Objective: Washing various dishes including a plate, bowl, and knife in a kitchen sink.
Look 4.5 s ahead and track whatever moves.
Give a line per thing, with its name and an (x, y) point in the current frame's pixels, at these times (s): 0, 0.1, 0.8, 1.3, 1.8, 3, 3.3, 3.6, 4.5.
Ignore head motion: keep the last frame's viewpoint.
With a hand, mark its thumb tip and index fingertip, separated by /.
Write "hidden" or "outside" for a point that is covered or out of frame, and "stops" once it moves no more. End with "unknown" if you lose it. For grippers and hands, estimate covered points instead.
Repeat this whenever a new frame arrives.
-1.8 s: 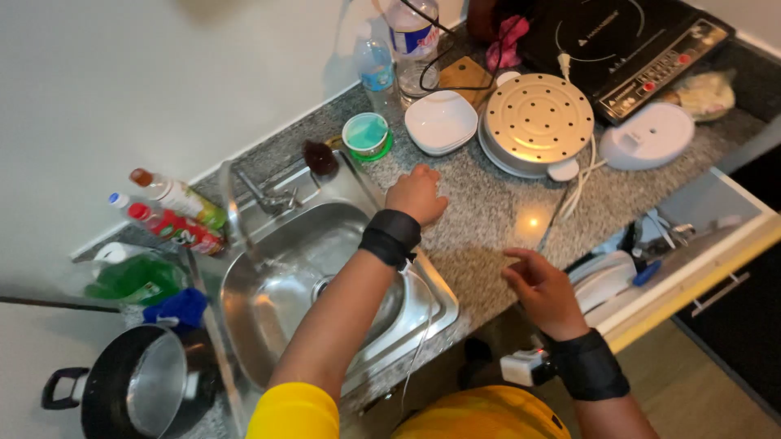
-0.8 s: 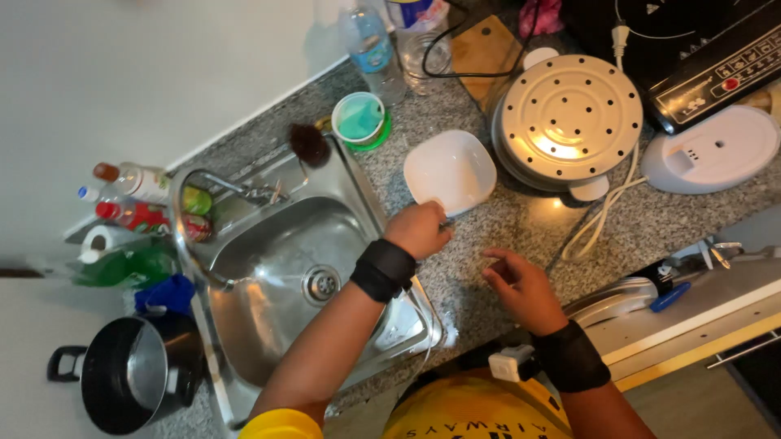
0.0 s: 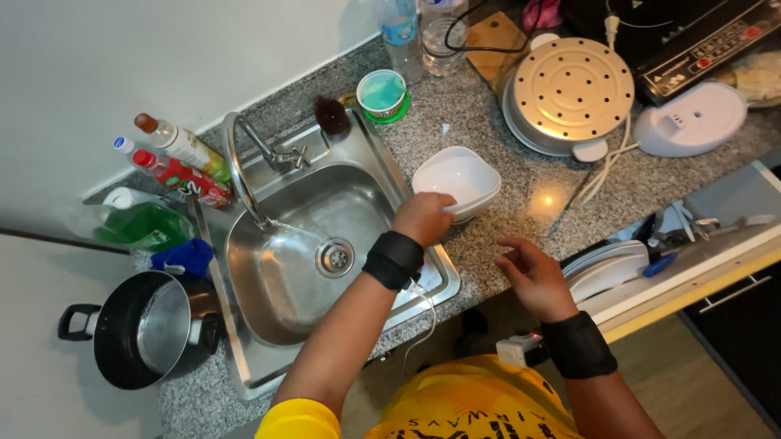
white square bowl: (456, 180) (456, 183) (361, 228) (350, 253) (342, 220) (356, 208) (347, 199) (338, 208) (360, 200)
left hand: (450, 213)/(454, 206) (446, 214)/(452, 202) (335, 262)/(331, 249) (305, 274)/(307, 266) (301, 216)/(304, 216) (291, 214)/(294, 212) (280, 208)/(284, 210) (269, 220)/(275, 222) (314, 222)/(281, 199)
right hand: (499, 263)/(499, 243) (502, 267)/(504, 248) (456, 258)/(463, 233) (350, 292)/(345, 262) (325, 242)/(318, 212) (355, 205)/(354, 191) (349, 222)/(354, 187) (334, 226)/(348, 189) (361, 206)/(372, 192)

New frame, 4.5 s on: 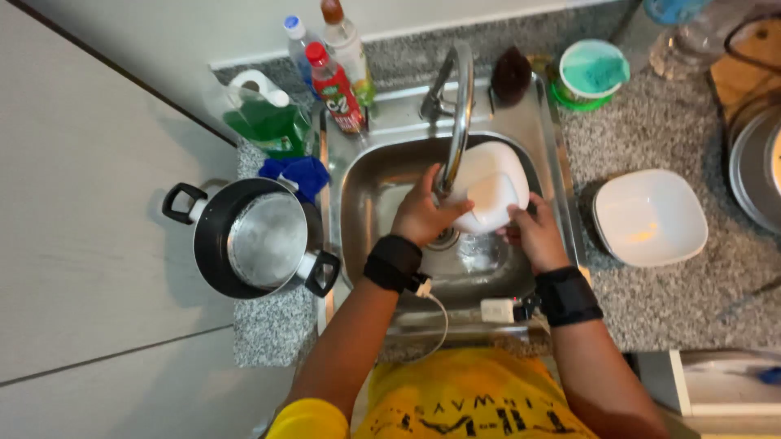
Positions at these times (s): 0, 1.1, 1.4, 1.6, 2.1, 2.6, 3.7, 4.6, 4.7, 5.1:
white square bowl: (487, 187) (486, 184) (501, 192) (483, 191) (421, 198) (446, 201) (466, 222) (472, 215) (474, 215) (472, 207)
curved chrome faucet spout: (465, 80) (465, 80) (465, 80) (465, 80) (465, 80) (465, 80) (486, 80) (471, 82) (480, 81) (485, 76)
left hand: (470, 208)/(435, 163) (453, 226)/(454, 211) (455, 216)/(463, 207) (450, 218)/(455, 208) (405, 226)/(403, 220) (425, 214)/(421, 200) (464, 220)/(460, 213) (473, 210)/(470, 207) (474, 195)/(470, 210) (472, 205)/(471, 200)
right hand: (513, 205)/(522, 191) (507, 215)/(502, 209) (523, 222)/(513, 222) (507, 218)/(514, 202) (457, 210)/(453, 206) (480, 214)/(484, 209) (459, 193)/(482, 137) (465, 194)/(475, 136) (464, 193)/(478, 134) (470, 190)/(489, 136)

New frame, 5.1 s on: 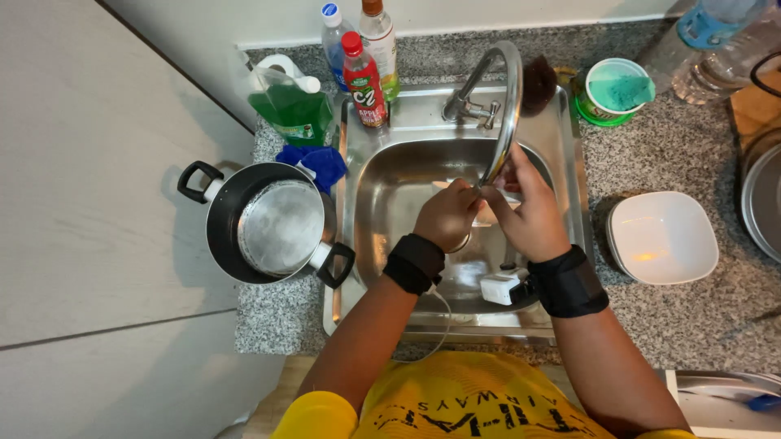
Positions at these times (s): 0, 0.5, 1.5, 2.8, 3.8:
white square bowl: (481, 207) (456, 203) (495, 256) (588, 301) outside
left hand: (481, 205)/(479, 201) (441, 201)/(438, 197) (470, 251)/(468, 238) (546, 388)/(537, 352) outside
right hand: (485, 190)/(510, 137) (502, 210)/(496, 188) (521, 272)/(536, 239) (603, 340)/(636, 306) outside

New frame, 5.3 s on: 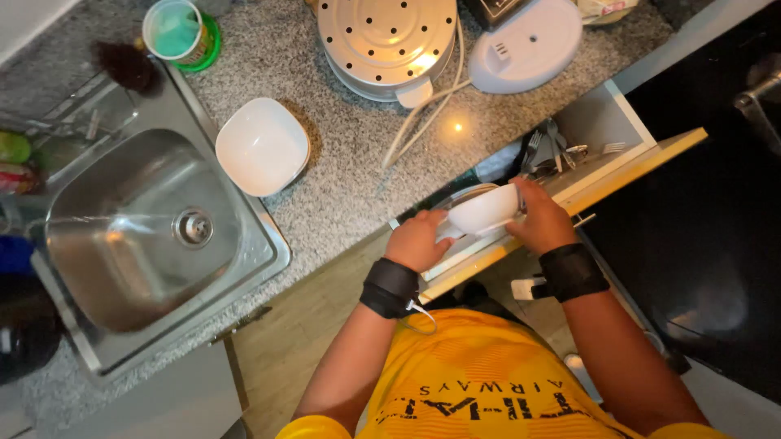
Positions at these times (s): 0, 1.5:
white square bowl: (483, 210) (478, 244)
left hand: (453, 242)/(444, 212) (464, 290)/(447, 274)
right hand: (508, 226)/(515, 182) (479, 262)/(467, 243)

